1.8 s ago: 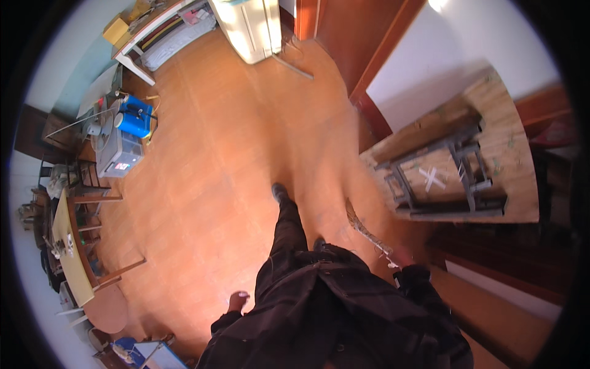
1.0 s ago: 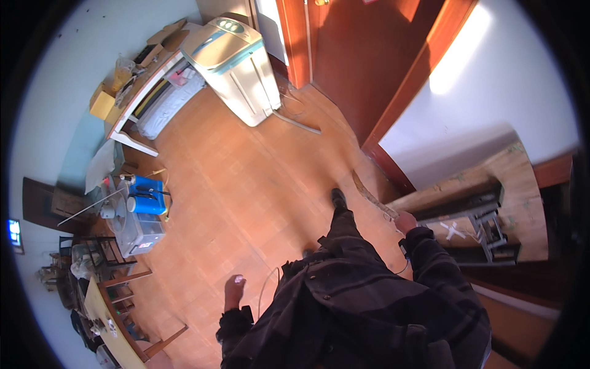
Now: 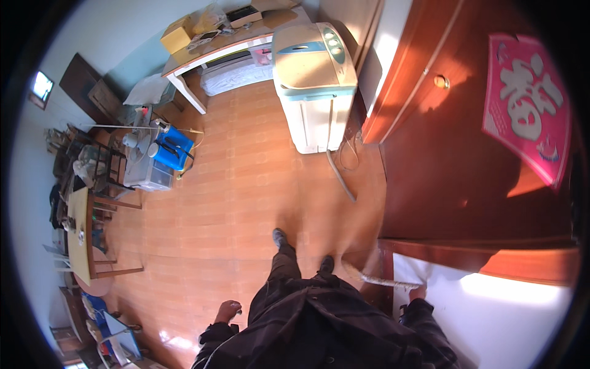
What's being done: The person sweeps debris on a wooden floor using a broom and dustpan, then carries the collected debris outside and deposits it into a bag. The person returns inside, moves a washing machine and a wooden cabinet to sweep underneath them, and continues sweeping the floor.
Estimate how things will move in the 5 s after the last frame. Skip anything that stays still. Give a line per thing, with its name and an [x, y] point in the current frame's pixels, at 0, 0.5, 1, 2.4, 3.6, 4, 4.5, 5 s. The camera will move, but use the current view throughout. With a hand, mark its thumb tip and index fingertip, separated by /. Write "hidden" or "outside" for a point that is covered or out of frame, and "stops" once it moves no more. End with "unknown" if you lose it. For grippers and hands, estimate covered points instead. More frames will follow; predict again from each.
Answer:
straw broom with wooden handle: [378, 281] hidden hidden [376, 265] stops
cream and blue washing machine: [313, 85] [313, 85] [313, 85] [325, 88] [321, 97] [320, 100] [312, 105] [306, 109]
left hand: [239, 306]/[239, 307] [223, 253]/[226, 257] [212, 246]/[210, 247] [272, 50]/[270, 54] [291, 39]/[290, 41] [290, 36]/[287, 41] [277, 39]/[274, 44] [254, 51]/[251, 58]
right hand: [414, 289]/[420, 286] [361, 257]/[364, 261] [340, 211]/[342, 213] [343, 116]/[343, 129] [336, 111]/[333, 132] [335, 114]/[331, 133] [337, 113]/[333, 133] [342, 116]/[342, 135]

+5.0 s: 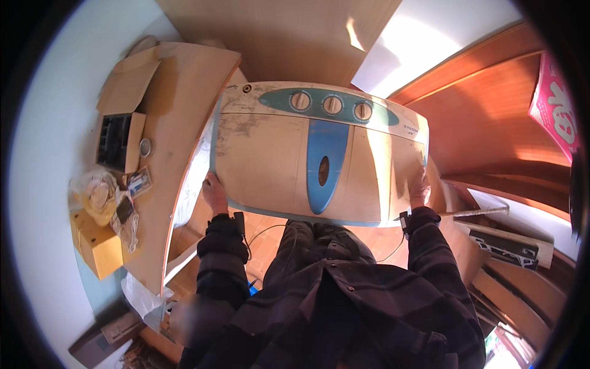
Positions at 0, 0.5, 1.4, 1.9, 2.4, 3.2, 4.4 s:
cream and blue washing machine: [323, 155] [321, 154] [321, 180] [312, 203] [311, 204] [288, 207] [285, 243]
left hand: [211, 172]/[213, 180] [234, 179]/[216, 180] [234, 176]/[221, 167] [231, 167]/[214, 146] [235, 151]/[228, 144] [195, 198]/[192, 192] [206, 252]/[203, 245]
right hand: [419, 168]/[418, 175] [421, 162]/[418, 167] [416, 212]/[411, 212] [371, 277]/[366, 278] [365, 278]/[363, 280] [368, 271]/[367, 271] [390, 261]/[388, 260]

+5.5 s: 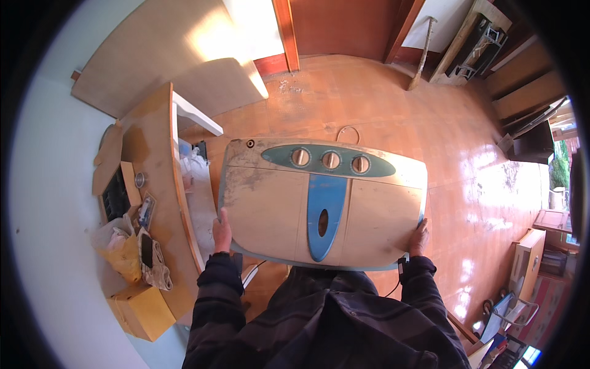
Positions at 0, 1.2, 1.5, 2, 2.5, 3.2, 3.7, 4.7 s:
cream and blue washing machine: [323, 203] [342, 230] [339, 227] [341, 227] [346, 233] [347, 227] [345, 220] [345, 220]
left hand: [224, 209]/[223, 219] [255, 286]/[257, 283] [264, 281]/[263, 282] [261, 280]/[260, 281] [265, 270]/[260, 270] [351, 335]/[350, 336] [380, 333]/[381, 332] [394, 327]/[396, 327]
right hand: [420, 222]/[422, 221] [438, 193]/[434, 200] [438, 188]/[436, 197] [435, 194]/[436, 191] [449, 220]/[441, 227] [442, 208]/[435, 212] [443, 210]/[445, 217] [444, 239]/[441, 234]

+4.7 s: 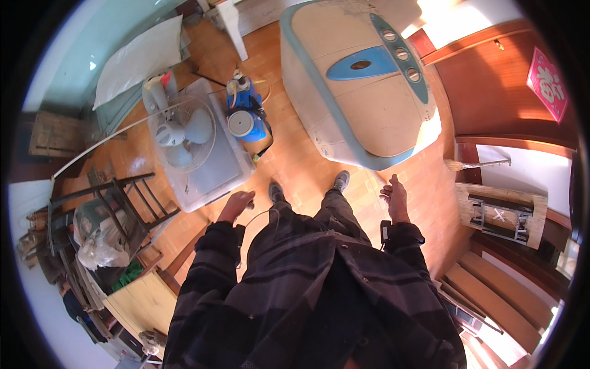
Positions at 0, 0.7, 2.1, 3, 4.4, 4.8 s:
cream and blue washing machine: [361, 81] [345, 88] [361, 87] [348, 99] [343, 94] [343, 94]
left hand: [254, 193]/[252, 201] [345, 149]/[332, 161] [398, 149]/[384, 143] [371, 155]/[360, 157] [459, 221]/[457, 226] [461, 218]/[459, 223]
right hand: [395, 176]/[388, 181] [400, 147]/[391, 154] [374, 261]/[371, 261] [442, 244]/[438, 245] [498, 165]/[500, 162] [492, 169]/[494, 169]

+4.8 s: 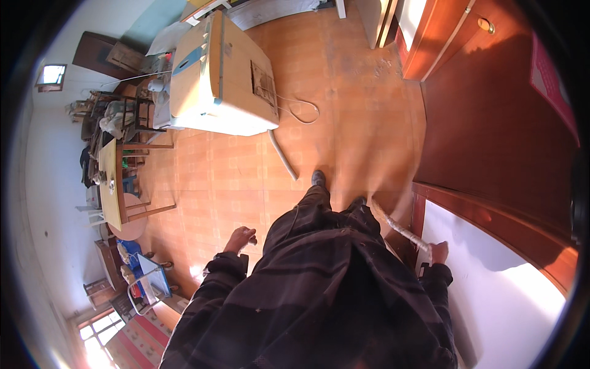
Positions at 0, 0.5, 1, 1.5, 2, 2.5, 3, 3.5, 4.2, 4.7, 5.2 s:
straw broom with wooden handle: [402, 230] [403, 205] [402, 176] [377, 133] [387, 137] [391, 147] [365, 140] [319, 136] [364, 123] [392, 136] [341, 106]
left hand: [254, 230]/[253, 236] [248, 194]/[242, 200] [223, 82]/[214, 91] [225, 86]/[215, 93] [221, 90]/[211, 95] [220, 94]/[209, 99] [218, 93]/[207, 98] [215, 94]/[204, 98] [217, 93]/[206, 97] stops
right hand: [430, 243]/[437, 247] [404, 259]/[406, 251] [404, 195]/[412, 197] [386, 130]/[390, 130] [395, 122]/[400, 126] [396, 141]/[400, 146] [386, 109]/[393, 114] [326, 105]/[329, 109] [371, 101]/[371, 103] [407, 102]/[404, 106] [345, 69]/[343, 73]

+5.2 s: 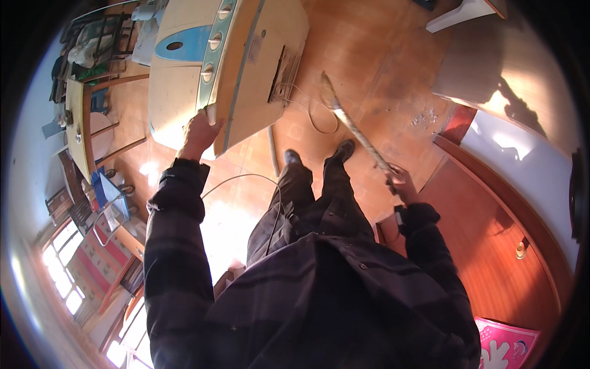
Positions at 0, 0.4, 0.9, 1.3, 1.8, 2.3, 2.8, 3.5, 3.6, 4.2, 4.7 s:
straw broom with wooden handle: [357, 132] [355, 121] [405, 161] [389, 160] [396, 126] [364, 56] [416, 81] [429, 93] [417, 74] [373, 16] [422, 62]
cream and blue washing machine: [226, 66] [227, 66] [229, 60] [233, 49] [225, 46] [239, 16] [246, 17] [248, 17] [247, 17] [244, 11] [247, 17]
left hand: [223, 120]/[206, 116] [224, 123]/[206, 118] [223, 120]/[205, 117] [221, 121]/[206, 115] [227, 117]/[207, 123] [254, 20]/[234, 20] [245, 12]/[224, 15] [242, 15]/[226, 20] [242, 15]/[226, 20] [245, 18]/[229, 22] [240, 20]/[224, 23]
right hand: [387, 171]/[382, 166] [373, 147]/[370, 148] [412, 192]/[408, 189] [399, 188]/[395, 187] [418, 171]/[413, 168] [387, 83]/[386, 85] [434, 107]/[428, 110] [453, 139]/[447, 137] [446, 117]/[440, 117] [397, 38]/[393, 41] [440, 95]/[434, 96]

